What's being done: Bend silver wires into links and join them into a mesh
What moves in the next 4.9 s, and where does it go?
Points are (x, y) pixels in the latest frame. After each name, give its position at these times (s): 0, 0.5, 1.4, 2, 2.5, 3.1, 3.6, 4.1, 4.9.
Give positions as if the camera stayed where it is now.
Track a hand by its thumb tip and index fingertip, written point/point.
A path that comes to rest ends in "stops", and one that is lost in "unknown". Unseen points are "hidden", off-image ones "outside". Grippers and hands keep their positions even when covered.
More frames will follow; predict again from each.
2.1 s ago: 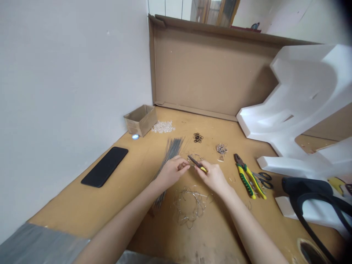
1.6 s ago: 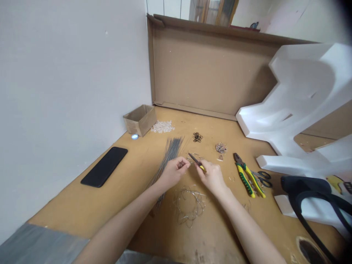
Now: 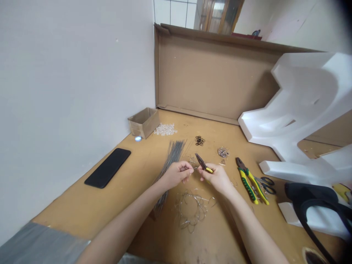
yellow-handled needle-nose pliers: (205, 167) (205, 167) (207, 176) (207, 178) (206, 178) (207, 178) (207, 178) (211, 183) (209, 182)
short silver wire link: (195, 169) (195, 167) (189, 164) (189, 166) (193, 172) (193, 173) (194, 171) (199, 176) (192, 168)
left hand: (194, 171)/(192, 172) (193, 168)/(191, 170) (186, 161)/(184, 164) (187, 163)/(186, 164) (193, 171)/(192, 172) (193, 171)/(191, 173) (193, 169)/(192, 171) (197, 176)/(198, 177) (191, 168)/(189, 171)
right hand: (200, 171)/(198, 171) (200, 170)/(199, 171) (207, 179)/(210, 187) (204, 181)/(207, 188) (205, 181)/(206, 186) (205, 181)/(204, 184) (205, 181)/(209, 188) (209, 185)/(213, 194) unknown

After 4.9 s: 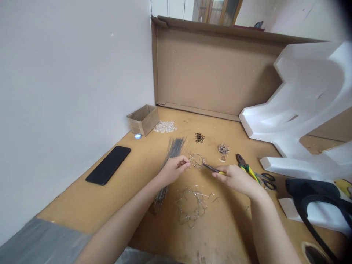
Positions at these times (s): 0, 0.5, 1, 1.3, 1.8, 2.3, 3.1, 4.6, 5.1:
short silver wire link: (191, 165) (192, 174) (191, 175) (190, 176) (190, 176) (189, 177) (190, 179) (196, 173) (196, 174)
left hand: (190, 165)/(189, 168) (192, 168)/(190, 170) (193, 170)/(190, 173) (193, 170)/(189, 173) (194, 171)/(189, 174) (194, 172)/(190, 176) (194, 174)/(189, 177) (194, 173)/(194, 175) (193, 173)/(193, 176)

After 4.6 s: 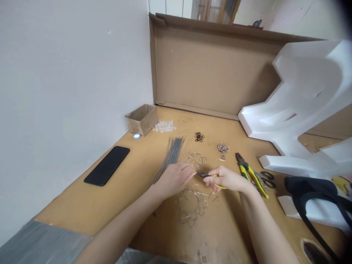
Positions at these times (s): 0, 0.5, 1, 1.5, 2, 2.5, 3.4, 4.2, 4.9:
yellow-handled needle-nose pliers: (210, 177) (208, 179) (216, 168) (204, 169) (203, 168) (206, 170) (208, 177) (207, 178) (210, 176)
short silver wire link: (196, 173) (196, 174) (189, 170) (194, 172) (197, 172) (192, 168) (190, 172) (189, 172) (191, 169)
left hand: (194, 172)/(194, 174) (193, 172)/(193, 175) (192, 170)/(187, 170) (192, 173)/(190, 175) (197, 173)/(196, 175) (192, 168)/(190, 172) (188, 166)/(188, 171) stops
right hand: (205, 180)/(210, 189) (204, 181)/(207, 189) (213, 170)/(216, 171) (197, 173)/(200, 176) (197, 171)/(198, 175) (201, 172)/(201, 177) (205, 178)/(207, 179) (206, 179)/(207, 180) (210, 177)/(213, 181)

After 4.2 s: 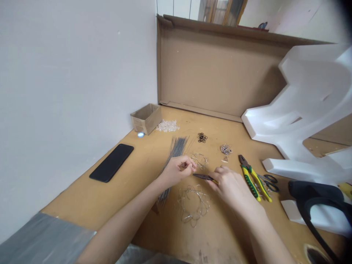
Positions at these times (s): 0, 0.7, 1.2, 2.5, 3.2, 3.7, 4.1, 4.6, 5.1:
yellow-handled needle-nose pliers: (211, 178) (214, 177) (220, 177) (209, 182) (209, 182) (216, 176) (221, 172) (217, 175) (215, 177)
short silver wire link: (193, 172) (196, 169) (192, 169) (193, 180) (193, 180) (193, 180) (195, 173) (193, 177) (201, 172)
left hand: (193, 167)/(192, 171) (193, 166)/(191, 171) (191, 167)/(189, 170) (195, 174)/(193, 178) (195, 174)/(193, 177) (196, 174)/(193, 178) (193, 169)/(192, 173) (191, 172)/(189, 175) (197, 174)/(196, 177)
right hand: (210, 179)/(211, 181) (213, 178)/(217, 182) (217, 178)/(217, 179) (207, 185)/(205, 186) (208, 184)/(206, 185) unknown

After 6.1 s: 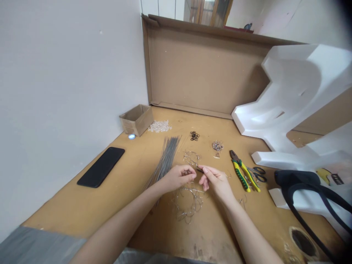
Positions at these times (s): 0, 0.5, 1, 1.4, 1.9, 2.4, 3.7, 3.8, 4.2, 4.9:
left hand: (196, 176)/(195, 177) (193, 179)/(194, 181) (193, 175)/(194, 177) (196, 173)/(194, 176) (194, 170)/(192, 174) (194, 173)/(192, 178) (194, 173)/(190, 182) (193, 174)/(189, 181) (193, 175)/(190, 182) (187, 173)/(184, 175)
right hand: (204, 169)/(198, 167) (200, 176)/(197, 175) (200, 176)/(196, 176) (201, 177)/(196, 174) (199, 178)/(193, 170) (198, 178)/(195, 172) (199, 178)/(195, 170) (198, 179)/(194, 171) (200, 178)/(195, 171) (203, 171)/(200, 171)

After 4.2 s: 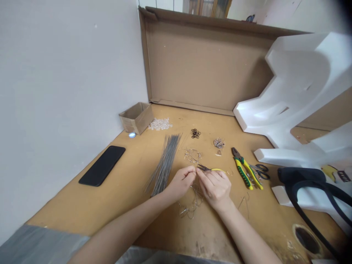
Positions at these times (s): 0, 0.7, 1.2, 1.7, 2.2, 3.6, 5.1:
short silver wire link: (196, 170) (201, 167) (194, 182) (192, 186) stops
left hand: (195, 174)/(191, 180) (188, 171)/(185, 173) (187, 182)/(189, 186) (186, 187)/(189, 188) stops
right hand: (201, 177)/(196, 169) (205, 170)/(202, 169) (198, 180)/(196, 182) (195, 184)/(194, 187) (193, 185)/(192, 187) (194, 185)/(192, 187) (194, 187)/(192, 190)

